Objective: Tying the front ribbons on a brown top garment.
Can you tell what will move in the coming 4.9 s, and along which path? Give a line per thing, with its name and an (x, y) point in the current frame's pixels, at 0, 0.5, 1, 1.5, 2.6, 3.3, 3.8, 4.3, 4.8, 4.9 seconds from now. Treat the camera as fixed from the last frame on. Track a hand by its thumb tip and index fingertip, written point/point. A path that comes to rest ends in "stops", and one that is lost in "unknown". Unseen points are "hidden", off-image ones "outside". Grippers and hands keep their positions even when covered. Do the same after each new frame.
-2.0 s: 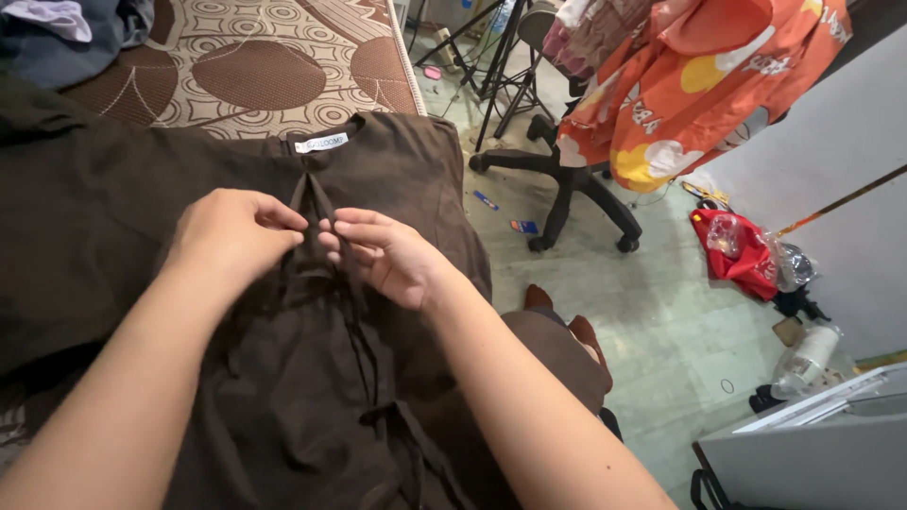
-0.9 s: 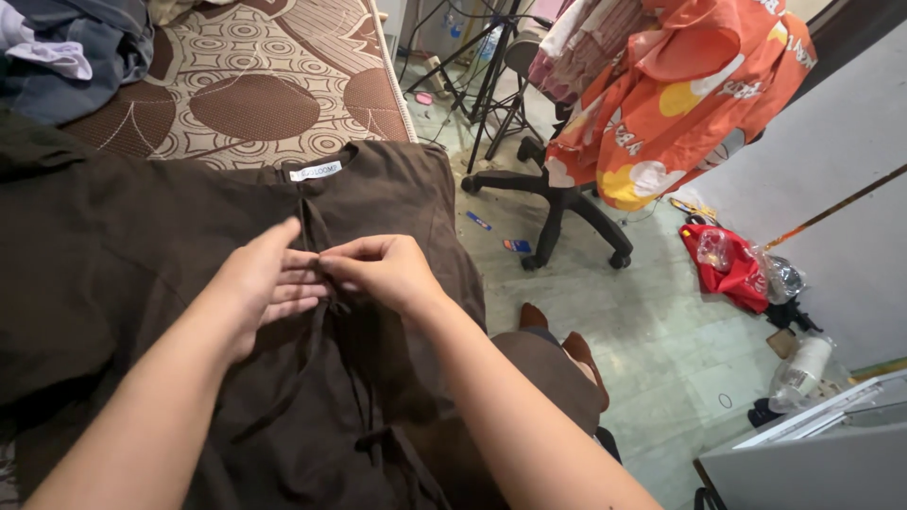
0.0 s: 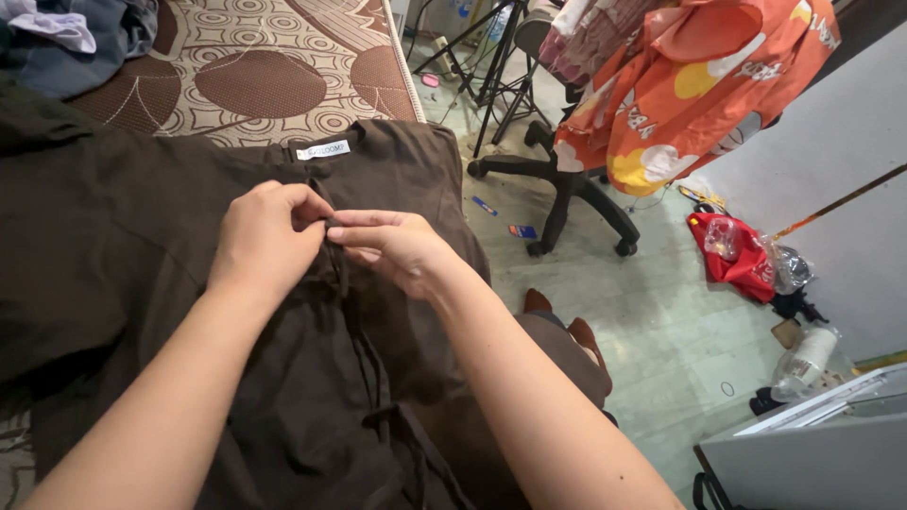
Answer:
dark brown ribbon ties: (327, 227) (343, 222) (338, 218) (328, 215) (295, 204) (290, 213) (308, 213) (313, 211) (330, 212) (327, 211)
left hand: (320, 225)/(324, 217) (335, 217)/(329, 223) (332, 205)/(332, 225) (319, 211)/(316, 206) (179, 191)/(164, 188) (168, 227)/(141, 195) (284, 214)/(281, 214) (285, 220)/(277, 199) (322, 223)/(317, 214) (321, 224)/(322, 202)
right hand: (340, 236)/(332, 219) (346, 231)/(345, 210) (347, 228)/(356, 196) (344, 226)/(349, 200) (373, 206)/(374, 191) (371, 206)/(366, 191) (330, 215)/(330, 206) (361, 216)/(350, 206) (344, 217)/(336, 205) (340, 213)/(331, 200)

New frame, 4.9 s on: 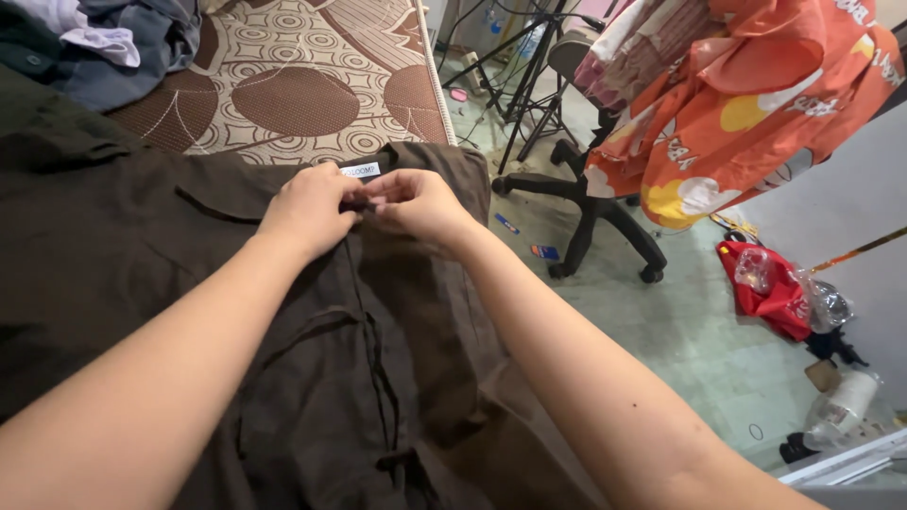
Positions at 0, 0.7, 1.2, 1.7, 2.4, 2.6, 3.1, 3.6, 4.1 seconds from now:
dark brown ribbon ties: (363, 205) (347, 184) (340, 195) (333, 207) (336, 205) (352, 194) (346, 192) (351, 195) (343, 194)
left hand: (356, 217)/(359, 197) (330, 194)/(326, 185) (331, 191)/(331, 192) (323, 227)/(313, 200) (301, 213)/(304, 210) (353, 171)/(359, 161) (339, 210)/(349, 177) (343, 212)/(334, 190) (336, 206)/(333, 198)
right hand: (376, 208)/(367, 195) (367, 189)/(372, 181) (348, 207)/(349, 197) (348, 207)/(354, 199) (352, 207)/(345, 198) (346, 209)/(347, 200) (355, 192)/(357, 201) (360, 186)/(355, 195) (352, 204)/(357, 196)

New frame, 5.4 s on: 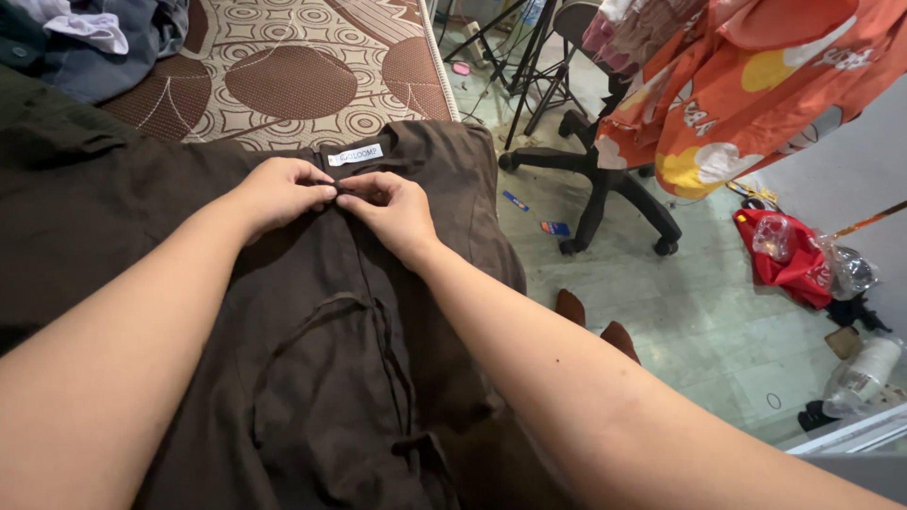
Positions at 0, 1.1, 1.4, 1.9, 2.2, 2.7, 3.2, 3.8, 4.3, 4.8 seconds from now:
left hand: (332, 195)/(335, 192) (334, 198)/(334, 200) (334, 197)/(330, 180) (321, 174)/(316, 172) (316, 165)/(320, 167) (328, 186)/(332, 184) (333, 194)/(331, 191) (330, 191)/(336, 178) (340, 181)/(339, 171) (337, 179)/(334, 175)
right hand: (343, 199)/(343, 183) (351, 197)/(350, 190) (345, 196)/(347, 189) (346, 189)/(346, 187) (342, 192)/(341, 186) (342, 190)/(344, 190) (345, 189)/(353, 188) (345, 197)/(344, 188) (350, 197)/(351, 178) (356, 178)/(353, 180)

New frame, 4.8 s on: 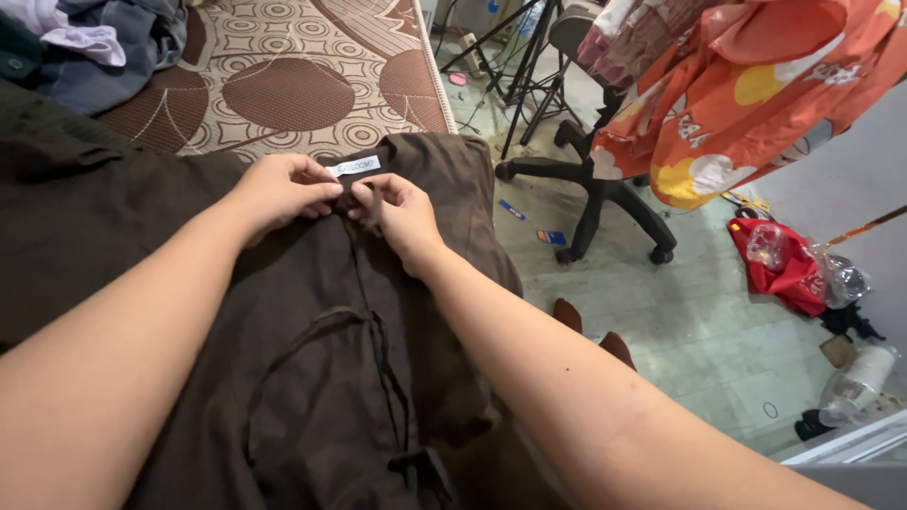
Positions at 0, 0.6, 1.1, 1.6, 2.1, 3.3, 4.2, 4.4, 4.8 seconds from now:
left hand: (338, 189)/(335, 184) (335, 192)/(330, 177) (334, 189)/(334, 177) (323, 169)/(323, 173) (321, 183)/(328, 179) (330, 185)/(332, 176) (327, 209)/(331, 192) (331, 204)/(328, 187) (336, 192)/(330, 181)
right hand: (357, 187)/(354, 189) (359, 185)/(359, 178) (348, 194)/(350, 188) (347, 195)/(345, 192) (343, 204)/(347, 195) (351, 188)/(345, 184) (343, 204)/(346, 193) (345, 200)/(345, 190) (351, 191)/(348, 184)

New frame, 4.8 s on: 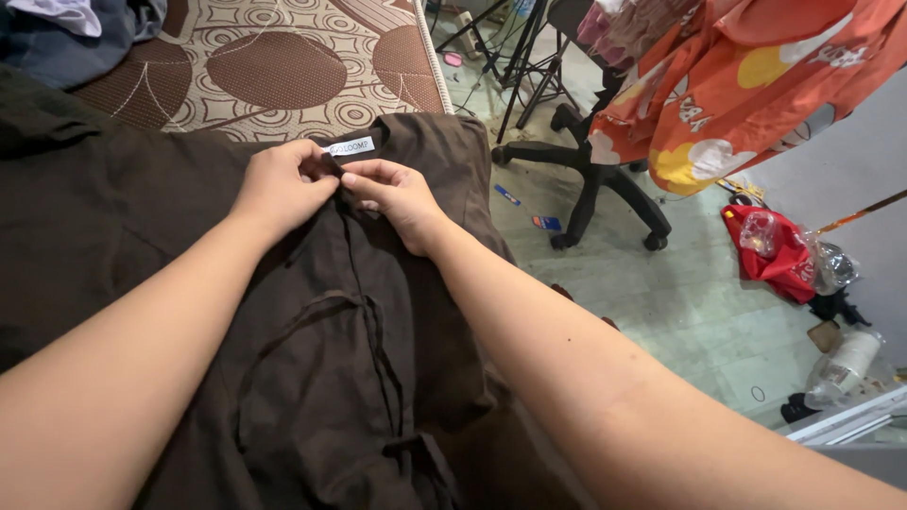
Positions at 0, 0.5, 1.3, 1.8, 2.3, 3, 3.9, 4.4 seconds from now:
dark brown ribbon ties: (339, 176) (342, 183) (348, 191) (341, 186) (345, 183) (349, 193) (333, 198) (337, 196)
left hand: (332, 180)/(326, 168) (333, 180)/(324, 171) (341, 193)/(328, 187) (333, 183)/(328, 185) (333, 177)/(336, 172) (326, 198)/(327, 193) (321, 189)/(324, 191) (319, 192)/(320, 193)
right hand: (347, 179)/(344, 172) (350, 185)/(339, 178) (352, 188)/(348, 180) (351, 181)/(345, 178) (355, 178)/(348, 169) (368, 179)/(384, 175) (321, 209)/(353, 198) (361, 217)/(359, 206)

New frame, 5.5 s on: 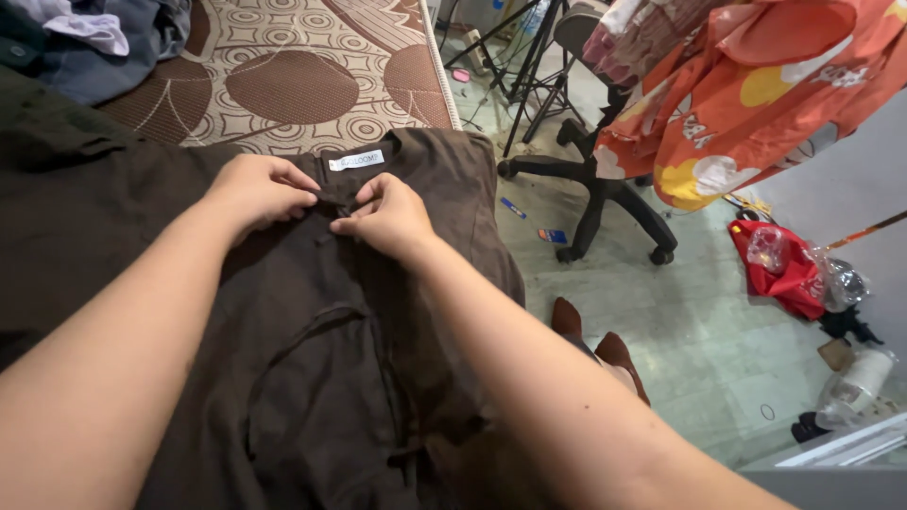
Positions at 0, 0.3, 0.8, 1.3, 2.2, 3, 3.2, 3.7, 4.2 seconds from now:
left hand: (314, 203)/(317, 195) (312, 206)/(316, 193) (325, 211)/(331, 198) (319, 202)/(324, 195) (318, 200)/(309, 187) (308, 221)/(307, 226) (314, 229)/(313, 236) (327, 229)/(320, 240) (326, 201)/(319, 189)
right hand: (335, 224)/(367, 200) (343, 230)/(360, 215) (339, 185)/(344, 186) (353, 205)/(360, 191) (332, 224)/(361, 205) (351, 229)/(362, 213) (345, 230)/(358, 215) (355, 209)/(355, 209) (345, 209)/(343, 215)

